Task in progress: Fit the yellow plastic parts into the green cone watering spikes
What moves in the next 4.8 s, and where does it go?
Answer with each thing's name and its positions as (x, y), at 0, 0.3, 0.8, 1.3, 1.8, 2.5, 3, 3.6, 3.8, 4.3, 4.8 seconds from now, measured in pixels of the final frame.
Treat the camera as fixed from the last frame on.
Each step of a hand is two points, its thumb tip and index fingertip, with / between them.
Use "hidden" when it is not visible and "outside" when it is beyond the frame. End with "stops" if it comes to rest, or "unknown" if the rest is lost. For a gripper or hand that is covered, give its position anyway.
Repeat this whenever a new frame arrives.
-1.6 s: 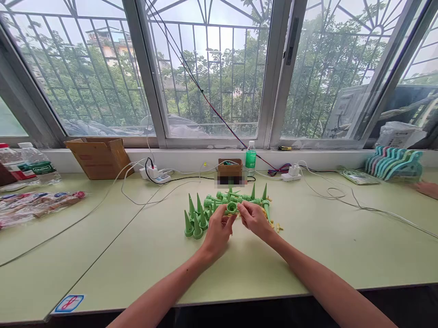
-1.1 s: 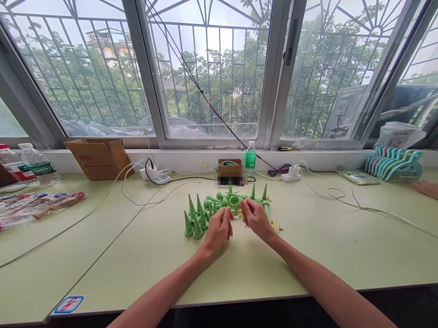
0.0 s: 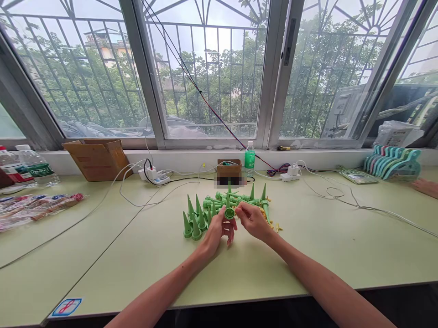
green cone watering spike: (229, 213) (232, 214) (233, 210) (234, 211) (233, 207) (231, 212) (235, 214) (237, 218) (237, 217) (236, 215) (233, 212)
left hand: (226, 208)/(235, 224) (228, 209)/(236, 223) (235, 214)/(240, 215) (238, 217)/(239, 212) (237, 213)/(235, 209) (230, 207)/(238, 225) (236, 212)/(234, 221) (237, 214)/(231, 219) (237, 214)/(232, 216) (238, 216)/(234, 215) (238, 216)/(235, 214)

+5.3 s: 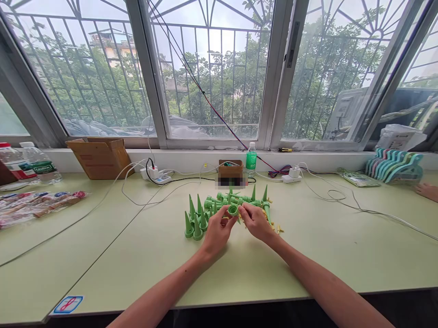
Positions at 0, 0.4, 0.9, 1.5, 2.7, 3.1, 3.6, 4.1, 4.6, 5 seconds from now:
left hand: (239, 216)/(237, 214) (238, 214)/(232, 210) (225, 206)/(232, 221) (231, 209)/(236, 220) (232, 209)/(233, 219) (229, 207)/(234, 227) (234, 210)/(237, 224) (241, 218)/(236, 218) (241, 219)/(236, 216) (239, 216)/(235, 214)

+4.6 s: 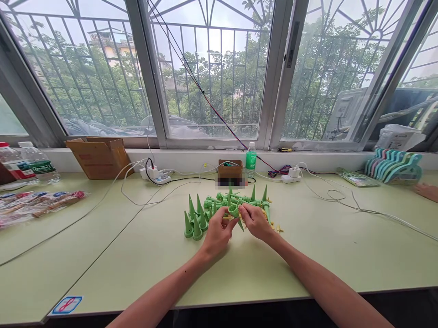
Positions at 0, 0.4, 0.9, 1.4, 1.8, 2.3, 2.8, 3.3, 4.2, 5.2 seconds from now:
left hand: (241, 219)/(236, 216) (239, 216)/(234, 213) (228, 207)/(234, 220) (226, 207)/(235, 221) (232, 210)/(235, 220) (241, 219)/(238, 213) (239, 215)/(235, 211) (232, 208)/(235, 223) (239, 214)/(233, 220) (237, 218)/(237, 209)

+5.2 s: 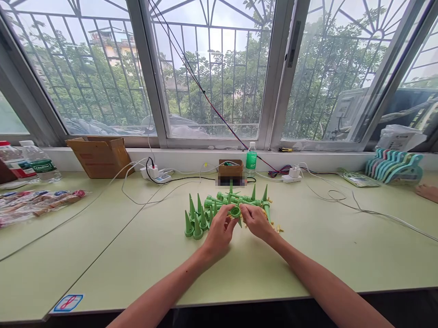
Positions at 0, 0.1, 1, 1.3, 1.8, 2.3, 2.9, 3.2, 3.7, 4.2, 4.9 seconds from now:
left hand: (238, 218)/(237, 209) (237, 218)/(238, 209) (231, 208)/(237, 220) (233, 210)/(239, 220) (240, 217)/(239, 210) (240, 220)/(241, 211) (237, 215)/(240, 211) (237, 215)/(240, 208) (234, 208)/(236, 222) (235, 210)/(240, 224) (243, 218)/(238, 223)

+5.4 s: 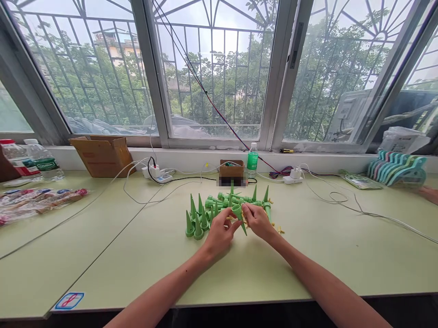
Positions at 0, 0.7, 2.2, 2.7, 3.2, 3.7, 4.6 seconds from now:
green cone watering spike: (240, 216) (235, 211) (239, 215) (239, 211) (238, 212) (239, 207) (235, 210)
left hand: (242, 220)/(239, 217) (240, 217)/(237, 212) (238, 213)/(239, 218) (241, 218)/(240, 211) (240, 219)/(241, 210) (238, 213)/(235, 212) (232, 208)/(238, 221)

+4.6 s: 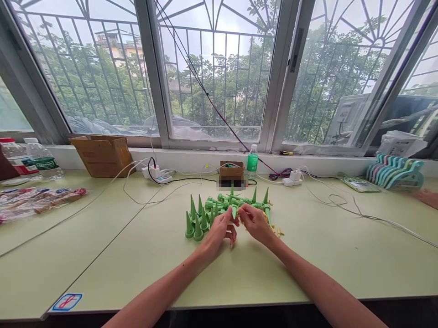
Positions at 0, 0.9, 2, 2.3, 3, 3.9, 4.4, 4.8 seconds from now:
green cone watering spike: (235, 211) (239, 220) (239, 216) (240, 216) (235, 213) stops
left hand: (232, 209)/(238, 223) (241, 219)/(236, 224) (239, 222)/(241, 218) (237, 221)/(243, 214) (237, 216)/(235, 207) (238, 215)/(235, 206) stops

